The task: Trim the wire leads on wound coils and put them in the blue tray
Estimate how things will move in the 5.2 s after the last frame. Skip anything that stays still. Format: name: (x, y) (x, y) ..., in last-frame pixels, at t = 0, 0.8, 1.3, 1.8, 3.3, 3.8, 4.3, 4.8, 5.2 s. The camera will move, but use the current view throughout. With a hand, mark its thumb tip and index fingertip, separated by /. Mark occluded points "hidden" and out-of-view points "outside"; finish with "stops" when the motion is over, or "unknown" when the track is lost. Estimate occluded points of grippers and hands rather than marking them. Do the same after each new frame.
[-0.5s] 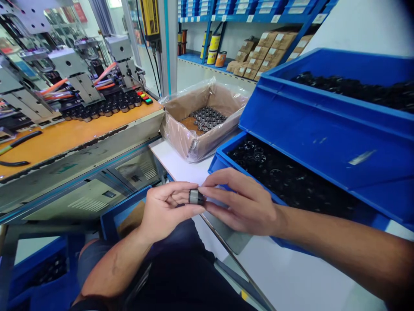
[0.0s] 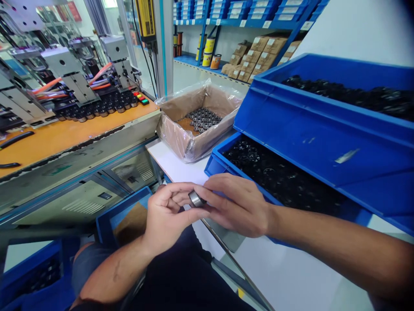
steel stator core with black insulator: (197, 199) (197, 194) (196, 193) (164, 165) hidden hidden hidden hidden hidden
steel stator core: hidden hidden hidden hidden hidden (167, 179) (187, 202) stops
black plastic insulator cap: hidden hidden hidden hidden hidden (239, 147) (193, 202) stops
left hand: (209, 214)/(197, 186) (192, 202)/(195, 175) (196, 204)/(199, 184) (161, 167)/(160, 159) unknown
right hand: (203, 208)/(197, 197) (203, 198)/(199, 192) (202, 199)/(199, 190) (207, 185)/(204, 170) (245, 160)/(239, 167) (236, 149)/(235, 150) (198, 199)/(191, 199) (201, 204)/(192, 194) (199, 207)/(194, 197)

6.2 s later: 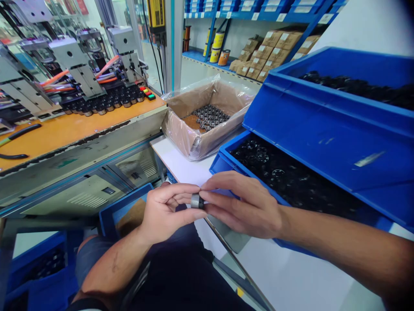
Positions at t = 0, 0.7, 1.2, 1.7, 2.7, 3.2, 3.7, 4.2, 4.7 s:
steel stator core: (195, 201) (195, 203) (197, 203) (199, 199) (164, 192) (153, 186) (165, 193) (185, 198) (186, 202)
black plastic insulator cap: (201, 202) (201, 206) (203, 205) (206, 200) (161, 192) (149, 187) (160, 194) hidden hidden
black plastic insulator cap: hidden hidden hidden hidden hidden hidden (239, 159) (191, 197) (192, 202)
left hand: (207, 219)/(201, 191) (206, 220)/(202, 191) (207, 222)/(203, 191) (215, 217)/(200, 189) (182, 202)/(174, 183) (163, 196)/(159, 177) (177, 207)/(169, 181) (199, 213)/(192, 186) (198, 219)/(191, 190)

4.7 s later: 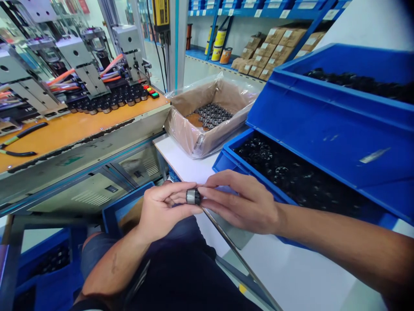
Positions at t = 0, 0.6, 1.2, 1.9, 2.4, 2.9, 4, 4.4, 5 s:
steel stator core: (192, 197) (198, 199) (200, 197) (201, 202) (99, 121) hidden hidden hidden hidden
black-handled cutting pliers: (15, 143) (15, 143) (15, 143) (15, 143) (15, 143) (15, 143) (15, 143) outside outside
left hand: (204, 213)/(197, 185) (213, 213)/(199, 183) (210, 210)/(205, 184) (207, 214)/(209, 196) (100, 111)/(96, 108) (66, 181)/(58, 172) (37, 198)/(18, 190) outside outside
right hand: (205, 201)/(200, 193) (207, 203)/(201, 195) (205, 201)/(203, 196) (211, 205)/(204, 198) (207, 206)/(199, 191) (197, 204)/(188, 195) (28, 166)/(18, 154) outside outside

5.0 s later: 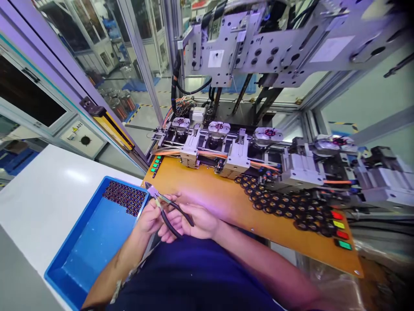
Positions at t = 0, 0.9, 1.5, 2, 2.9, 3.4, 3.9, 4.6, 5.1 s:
black-handled cutting pliers: (166, 207) (229, 127) (188, 107) (187, 109) (184, 109) (236, 107) (241, 114) (262, 93) (315, 107)
left hand: (159, 209)/(172, 202) (183, 190)/(180, 189) (182, 187)/(180, 187) (183, 190)/(182, 189) (182, 189)/(181, 189) (178, 185)/(179, 184) (179, 183)/(179, 183) (180, 184)/(179, 183) (181, 182)/(179, 180)
right hand: (177, 202)/(165, 225) (231, 129)/(222, 140) (181, 112)/(184, 115) (184, 112)/(185, 116) (180, 112)/(182, 117) (230, 112)/(235, 117) (230, 118)/(239, 125) (248, 104)/(247, 114) (296, 117)/(315, 120)

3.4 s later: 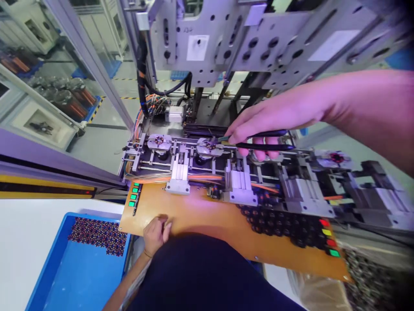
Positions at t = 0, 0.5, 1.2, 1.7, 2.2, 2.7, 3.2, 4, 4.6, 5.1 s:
black-handled cutting pliers: (245, 141) (246, 145) (284, 124) (343, 141) (337, 145) (390, 131) outside outside (225, 228) (219, 224)
left hand: (168, 222)/(168, 221) (168, 220)/(168, 220) (169, 220)/(168, 219) (170, 218)/(167, 216) (170, 217)/(167, 215) (172, 217)/(168, 215) (172, 216)/(167, 214) (173, 217)/(167, 214) (196, 234)/(193, 225) (194, 247)/(194, 234)
right hand: (230, 139)/(242, 153) (229, 146)/(243, 157) (259, 133)/(256, 146) (312, 146)/(341, 155) (301, 148)/(329, 156) (381, 140)/(347, 139) outside outside/(405, 155) (225, 231)/(215, 227) (229, 235)/(237, 244)

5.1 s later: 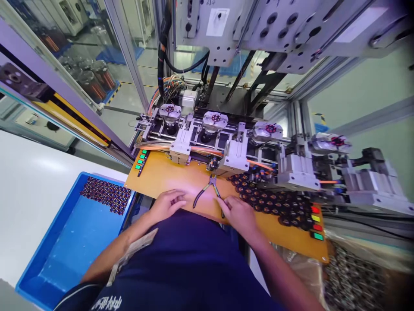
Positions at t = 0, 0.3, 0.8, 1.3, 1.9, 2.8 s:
wound copper coil: (169, 110) (169, 110) (164, 114) (166, 113) (143, 180) (171, 178)
wound copper coil: (215, 117) (215, 117) (207, 117) (206, 121) (194, 164) (179, 178)
wound copper coil: (338, 142) (338, 142) (338, 142) (338, 142) (338, 142) (328, 133)
left hand: (185, 202)/(187, 195) (149, 151)/(145, 150) (168, 114)/(168, 104) (168, 112)/(170, 104) (148, 181)/(149, 183) (263, 128)/(266, 117)
right hand: (218, 199)/(225, 209) (238, 169)/(244, 169) (202, 121)/(202, 113) (202, 127)/(202, 122) (194, 170)/(191, 173) (329, 126)/(334, 123)

